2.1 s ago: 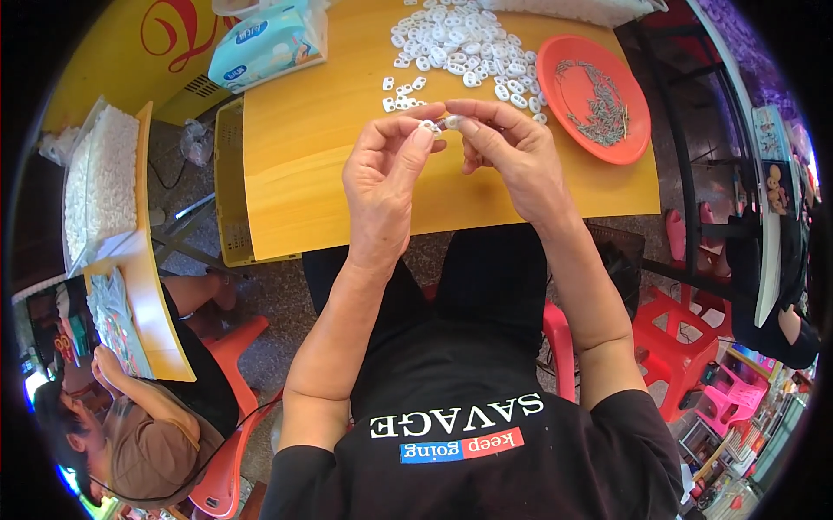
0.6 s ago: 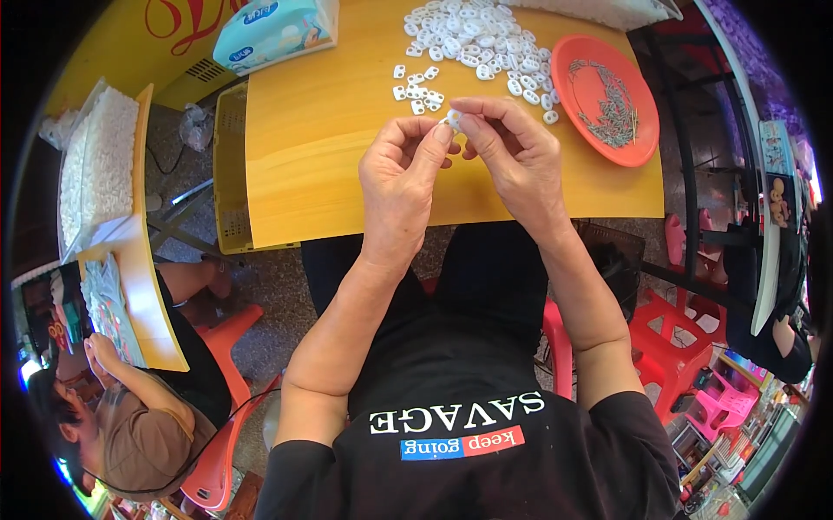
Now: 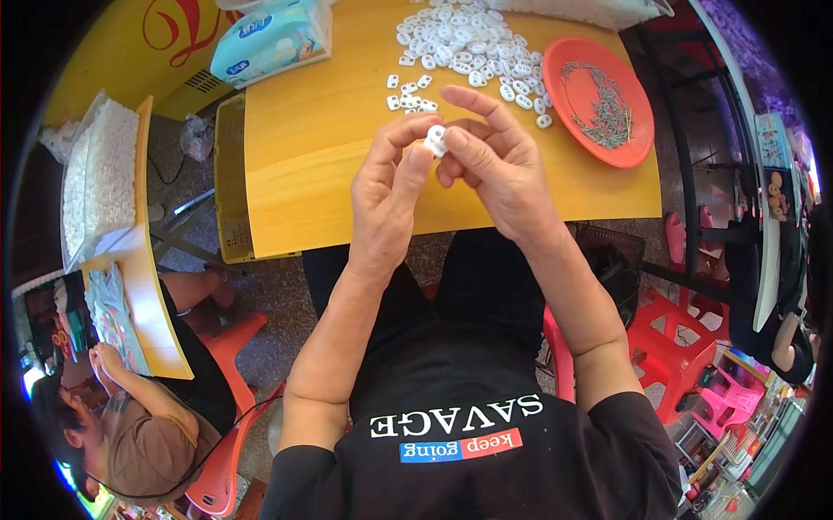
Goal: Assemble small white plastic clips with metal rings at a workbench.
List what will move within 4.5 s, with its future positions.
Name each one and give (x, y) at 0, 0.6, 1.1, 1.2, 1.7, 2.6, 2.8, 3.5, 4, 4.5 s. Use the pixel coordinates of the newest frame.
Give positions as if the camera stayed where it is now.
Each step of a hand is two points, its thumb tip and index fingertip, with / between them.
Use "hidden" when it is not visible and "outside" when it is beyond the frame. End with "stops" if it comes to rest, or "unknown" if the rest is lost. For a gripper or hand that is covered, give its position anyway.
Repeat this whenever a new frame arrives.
white two-hole plastic clip insert: (432, 147) (372, 177) (197, 181) hidden hidden hidden hidden hidden hidden hidden
white oval plastic clip shell: (436, 136) (373, 174) (197, 178) hidden hidden hidden hidden hidden hidden hidden
white two-hole plastic clip insert: hidden hidden (409, 117) (409, 117) (409, 117) (452, 126) (446, 127) (452, 135) (469, 147) (474, 154)
white oval plastic clip shell: hidden hidden (470, 77) (471, 77) (441, 87) stops
left hand: (423, 144)/(435, 130) (378, 188)/(408, 157) (216, 167)/(198, 159) (216, 171)/(189, 165) (337, 146)/(317, 110) (447, 139)/(446, 129) (446, 139)/(444, 130) (456, 143)/(458, 139) (471, 153)/(470, 153) (475, 160)/(474, 156)
right hand: (454, 134)/(442, 102) (399, 171)/(390, 106) (493, 80)/(493, 73) (486, 82)/(488, 76) (477, 109)/(482, 103) (467, 118)/(457, 109) (461, 125)/(449, 109) (479, 142)/(481, 125) (573, 96)/(573, 91) (568, 83)/(570, 82)

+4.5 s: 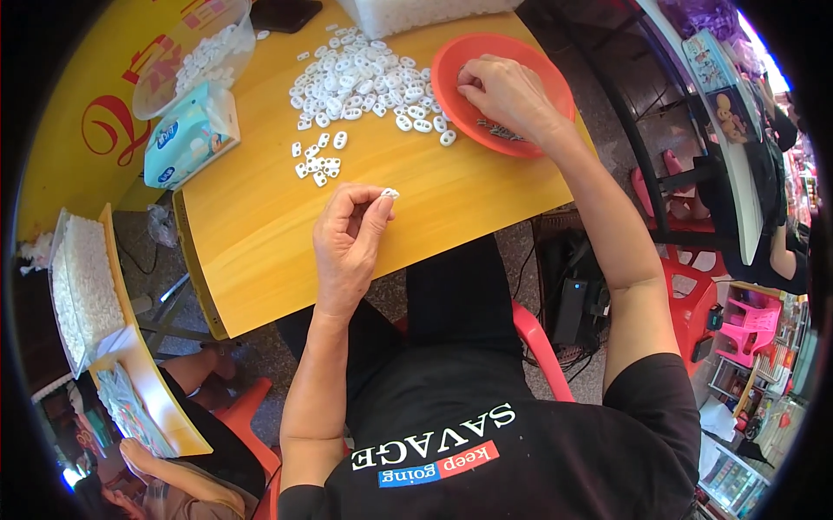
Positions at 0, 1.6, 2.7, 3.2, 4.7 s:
white two-hole plastic clip insert: (389, 194) (391, 194) (388, 190) (375, 183) (368, 180)
left hand: (387, 202)/(386, 198) (389, 201)/(387, 199) (383, 199)/(383, 197) (369, 193)/(371, 187) (366, 189)/(368, 191)
right hand: (470, 85)/(474, 83) (476, 78)/(481, 72) (480, 85)/(469, 75) (387, 170)/(379, 174) (372, 175)/(385, 174)

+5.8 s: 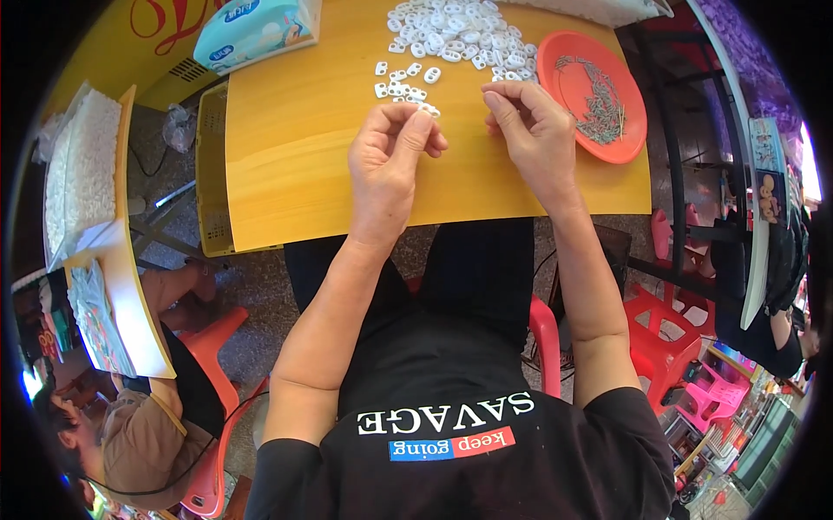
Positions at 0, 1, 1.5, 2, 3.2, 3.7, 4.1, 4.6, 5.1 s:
white two-hole plastic clip insert: (428, 110) (380, 102) (432, 116) (444, 125) stops
left hand: (425, 115)/(426, 114) (371, 107)/(378, 105) (425, 120)/(428, 118) (440, 129)/(440, 125) (446, 130)/(446, 130) stops
right hand: (491, 97)/(489, 91) (435, 104)/(445, 99) (465, 116)/(453, 104) (464, 119)/(449, 118) (465, 112)/(468, 121) (460, 117)/(472, 121) (455, 118)/(470, 121) (465, 106)/(458, 118) (462, 108)/(461, 117)

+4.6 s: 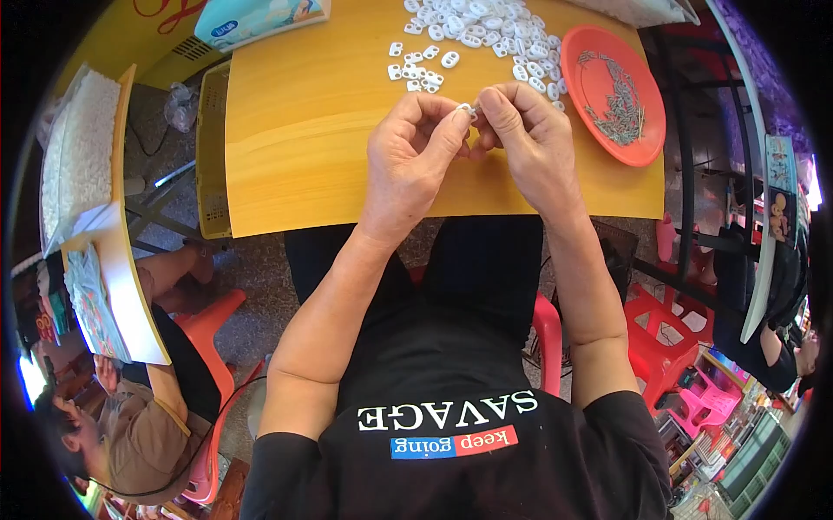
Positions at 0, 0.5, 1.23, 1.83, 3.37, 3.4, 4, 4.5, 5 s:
white two-hole plastic clip insert: (466, 110) (468, 111) (466, 108) (462, 109) (453, 103) (454, 103) (465, 112) (466, 108) (429, 93)
small metal spring: (475, 110) (476, 112) (475, 112) hidden hidden hidden (468, 87) stops
left hand: (465, 114)/(461, 118) (467, 115)/(462, 119) (465, 114)/(461, 119) (467, 115)/(462, 121) (447, 107)/(448, 106) (447, 107)/(449, 107) (458, 116)/(460, 114) (462, 118)/(468, 116) (417, 99)/(423, 93)
right hand: (485, 94)/(475, 106) (481, 95)/(479, 105) (482, 96)/(481, 102) (472, 100)/(485, 108) (482, 101)/(473, 98) (477, 102)/(469, 101) (488, 101)/(481, 118) (479, 110)/(478, 109) (510, 94)/(513, 89)

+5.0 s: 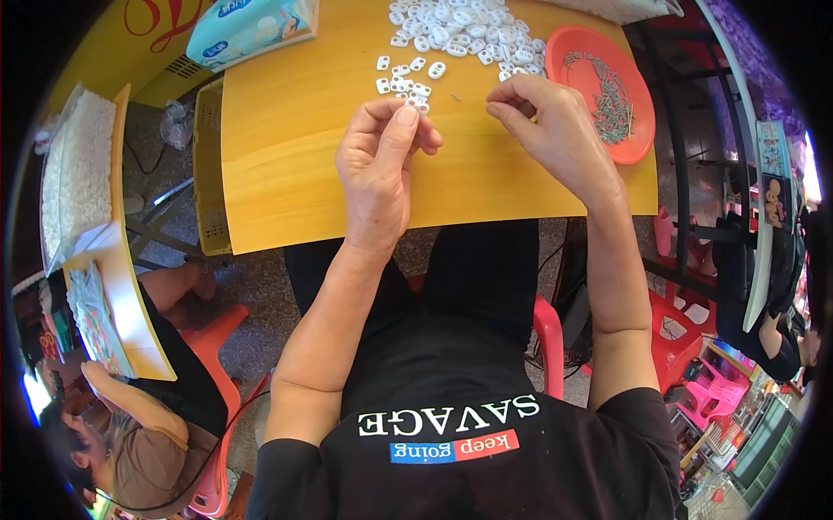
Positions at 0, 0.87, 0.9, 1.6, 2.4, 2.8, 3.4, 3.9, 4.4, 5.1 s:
white two-hole plastic clip insert: (418, 105) (444, 113) (444, 114) stops
left hand: (407, 112)/(412, 105) (439, 120)/(441, 114) (440, 119)/(441, 114) (446, 122)/(443, 119) (446, 125)/(443, 121) (445, 124)/(443, 124) stops
right hand: (499, 101)/(501, 96) (480, 92)/(472, 84) (480, 92)/(470, 84) (468, 103)/(457, 110) (464, 105)/(456, 112) (466, 104)/(457, 114) (469, 105)/(457, 116) (463, 109)/(462, 117) (457, 110)/(458, 121) (473, 115)/(475, 113)

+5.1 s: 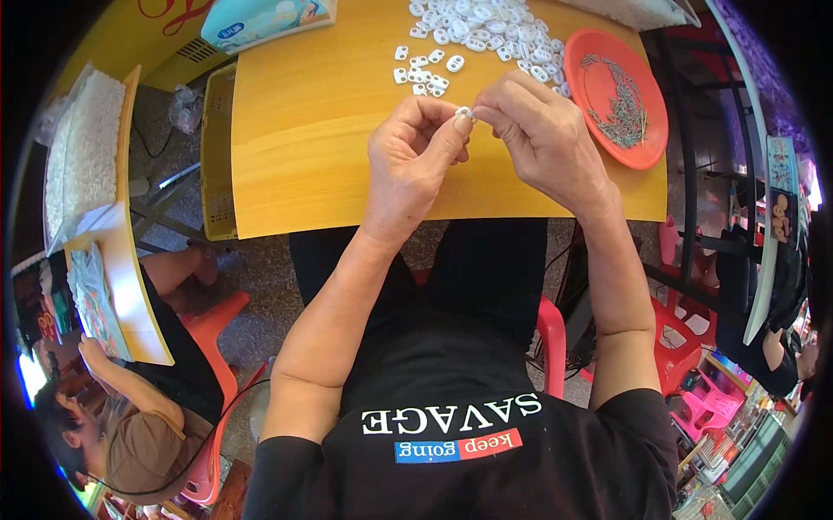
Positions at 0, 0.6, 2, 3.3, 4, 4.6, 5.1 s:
white two-hole plastic clip insert: (463, 113) (468, 108) (464, 109) (454, 103) (450, 101) (454, 106) (457, 109)
white oval plastic clip shell: (456, 62) (456, 62) (453, 60) (480, 87) hidden hidden hidden
small metal spring: (472, 114) (480, 109) (477, 104) (465, 97) (462, 95) (465, 105) hidden
left hand: (467, 119)/(462, 121) (472, 113)/(466, 119) (466, 115)/(462, 115) (451, 106)/(452, 102) (450, 107)/(448, 101) (453, 109)/(455, 106) (459, 112)/(459, 113)
right hand: (490, 110)/(492, 108) (495, 115)/(498, 108) (454, 62)/(472, 60) (493, 85)/(478, 73) (484, 106)/(483, 93) (477, 105)/(478, 95) (474, 107)/(479, 108)

